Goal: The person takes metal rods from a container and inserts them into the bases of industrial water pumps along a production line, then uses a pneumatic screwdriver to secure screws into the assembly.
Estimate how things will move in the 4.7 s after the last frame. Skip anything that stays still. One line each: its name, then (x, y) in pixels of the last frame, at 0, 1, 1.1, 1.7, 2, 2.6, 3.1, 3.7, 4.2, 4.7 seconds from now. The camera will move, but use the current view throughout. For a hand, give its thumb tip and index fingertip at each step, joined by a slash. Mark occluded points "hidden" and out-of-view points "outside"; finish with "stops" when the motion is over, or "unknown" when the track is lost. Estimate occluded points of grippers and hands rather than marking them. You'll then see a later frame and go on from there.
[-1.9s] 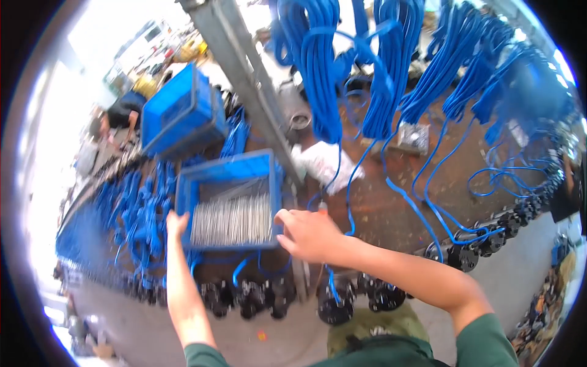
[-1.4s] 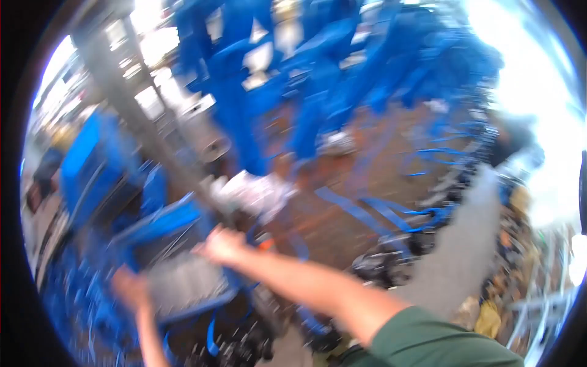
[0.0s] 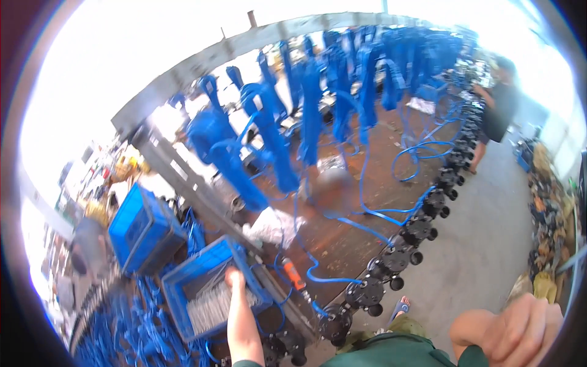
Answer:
bundle of silver metal rods: (223, 283) (221, 283) (213, 289) (304, 231) (320, 236) (313, 233) (314, 237) (296, 239) (495, 199) (500, 178)
left hand: (241, 266)/(236, 268) (212, 267)/(216, 276) (199, 269)/(205, 280) (287, 207)/(288, 212) (309, 228)/(307, 232) (312, 223)/(315, 230) (313, 225)/(315, 230) (281, 220)/(289, 233) (512, 181)/(509, 187) (512, 161)/(511, 162)

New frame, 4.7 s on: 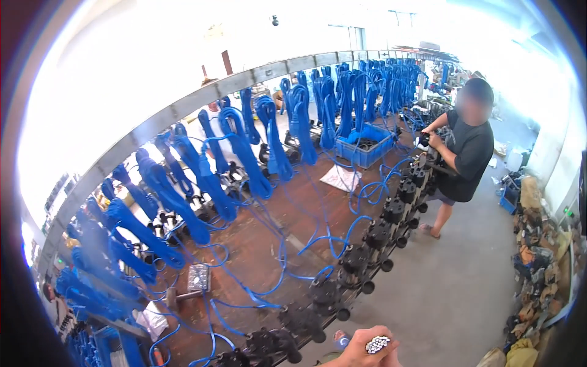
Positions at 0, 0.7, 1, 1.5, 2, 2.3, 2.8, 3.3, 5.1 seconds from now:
bundle of silver metal rods: (378, 346) (351, 274) (364, 284) (389, 266) (365, 286) (376, 293) (376, 322) outside outside
long silver metal rod: hidden hidden hidden hidden hidden hidden (370, 305) (271, 339) outside
left hand: (392, 342)/(390, 342) (337, 255)/(344, 267) (349, 271)/(359, 276) (393, 246)/(391, 251) (365, 268)/(373, 264) (365, 284)/(371, 274) (364, 316)/(366, 308) (325, 365)/(323, 361) outside
right hand: (372, 339)/(363, 335) (359, 269)/(352, 270) (365, 261)/(361, 274) (364, 272)/(361, 276) (370, 261)/(361, 275) (386, 282)/(381, 284) (380, 292)/(381, 287) (279, 320)/(277, 318) outside

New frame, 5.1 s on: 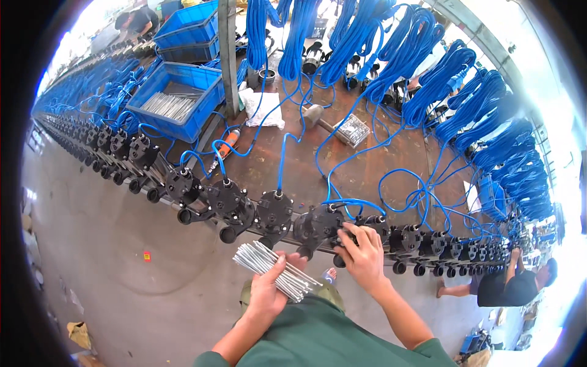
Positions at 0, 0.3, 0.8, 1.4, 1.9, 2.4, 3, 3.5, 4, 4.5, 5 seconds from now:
bundle of silver metal rods: (273, 271) (273, 276) (265, 276) (248, 271) (254, 278) (257, 275) (251, 276) (255, 274) (267, 276) (294, 273) (334, 278)
long silver metal rod: hidden hidden (293, 263) (269, 262) (282, 265) (331, 197) hidden hidden hidden hidden hidden
long silver metal rod: hidden hidden hidden hidden hidden hidden hidden (378, 226) (360, 209) hidden hidden
left hand: (280, 260)/(282, 255) (282, 265)/(284, 259) (271, 262)/(274, 260) (263, 264)/(265, 259) (267, 268)/(268, 261) (256, 263)/(261, 259) (254, 265)/(257, 257) (257, 262)/(262, 265) (272, 266)/(274, 263) (298, 266)/(304, 260) (341, 266)/(346, 265)
right hand: (342, 247)/(345, 231) (314, 281)/(313, 271) (348, 235)/(349, 232) (344, 236)/(338, 228) (303, 272)/(303, 246) (337, 190)/(343, 188) (298, 266)/(295, 252) (393, 233)/(395, 232) (362, 217)/(364, 216) (348, 230)/(353, 223) (372, 272)/(373, 269)

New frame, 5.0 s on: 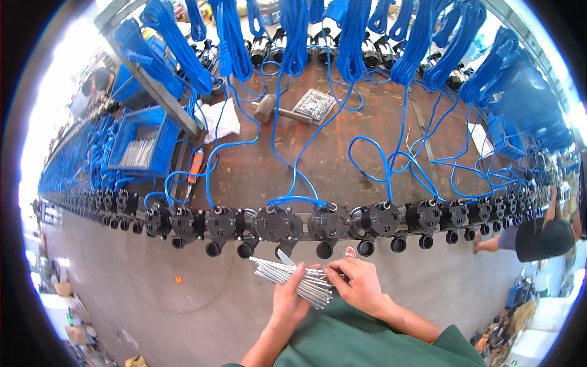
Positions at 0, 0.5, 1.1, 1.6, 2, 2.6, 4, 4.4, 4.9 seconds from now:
bundle of silver metal rods: (293, 280) (278, 282) (280, 283) (274, 284) (268, 301) (239, 316) outside (297, 346) (306, 342)
long silver metal rod: hidden (346, 242) (330, 236) (317, 253) (311, 283) (319, 236) hidden hidden hidden
long silver metal rod: hidden (348, 243) (332, 237) (318, 254) (311, 285) (271, 288) hidden hidden (324, 285)
left hand: (297, 267)/(305, 264) (279, 267)/(286, 264) (285, 270)/(284, 267) (282, 273)/(285, 269) (284, 298)/(284, 294) (251, 309)/(251, 308) (313, 363)/(313, 363) (303, 342)/(303, 343) (310, 336)/(312, 339)
right hand: (327, 271)/(329, 266) (379, 228)/(379, 225) (357, 229)/(351, 224) (351, 237)/(350, 234) (336, 267)/(335, 263) (340, 234)/(338, 230) (340, 347)/(341, 341) (331, 303)/(334, 303) (325, 288)/(328, 286)

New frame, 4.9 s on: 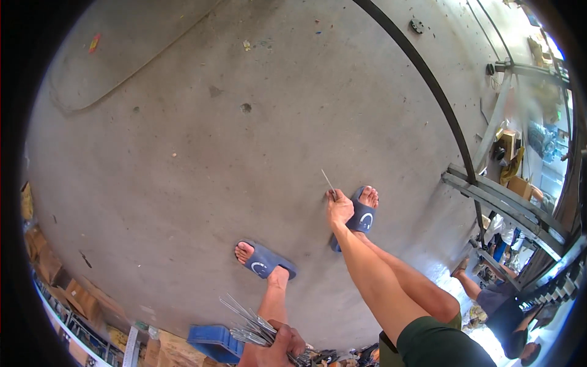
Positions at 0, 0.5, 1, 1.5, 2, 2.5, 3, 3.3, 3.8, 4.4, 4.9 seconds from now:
bundle of silver metal rods: (263, 334) outside hidden hidden hidden hidden hidden hidden hidden hidden hidden
long silver metal rod: (329, 184) (411, 341) hidden hidden hidden hidden hidden hidden hidden hidden hidden
left hand: (283, 323)/(281, 332) outside unknown
right hand: (329, 191)/(333, 192) outside unknown

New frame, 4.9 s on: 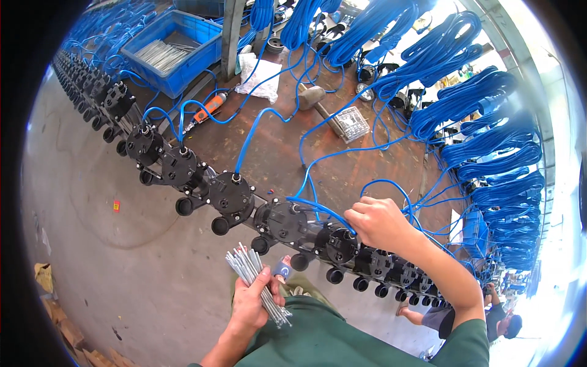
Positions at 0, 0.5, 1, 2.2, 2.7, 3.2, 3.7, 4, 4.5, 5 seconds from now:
bundle of silver metal rods: (259, 285) (265, 292) (269, 298) (304, 299) (319, 307) (299, 304) (301, 304) (299, 303) (310, 302) (317, 305)
pair of silver metal rods: (351, 228) (351, 213) (362, 266) hidden hidden hidden hidden hidden hidden hidden
three silver metal rods: hidden hidden hidden hidden (359, 303) (378, 283) (373, 276) (398, 284) (387, 281) hidden
left hand: (266, 270)/(268, 272) (271, 277)/(272, 278) (274, 283)/(279, 283) (309, 286)/(315, 284) (327, 288)/(325, 288) (305, 282)/(305, 290) (307, 283)/(308, 290) (303, 281)/(303, 289) (315, 283)/(316, 288) (319, 288)/(323, 290)
right hand: (359, 226)/(359, 221) (385, 218)/(387, 214) (386, 269)/(388, 267) (325, 310)/(332, 297) (381, 311)/(382, 310) (396, 289)/(397, 291) (377, 288)/(382, 285) (413, 288)/(413, 285) (385, 303)/(389, 297) (422, 271)/(427, 269)

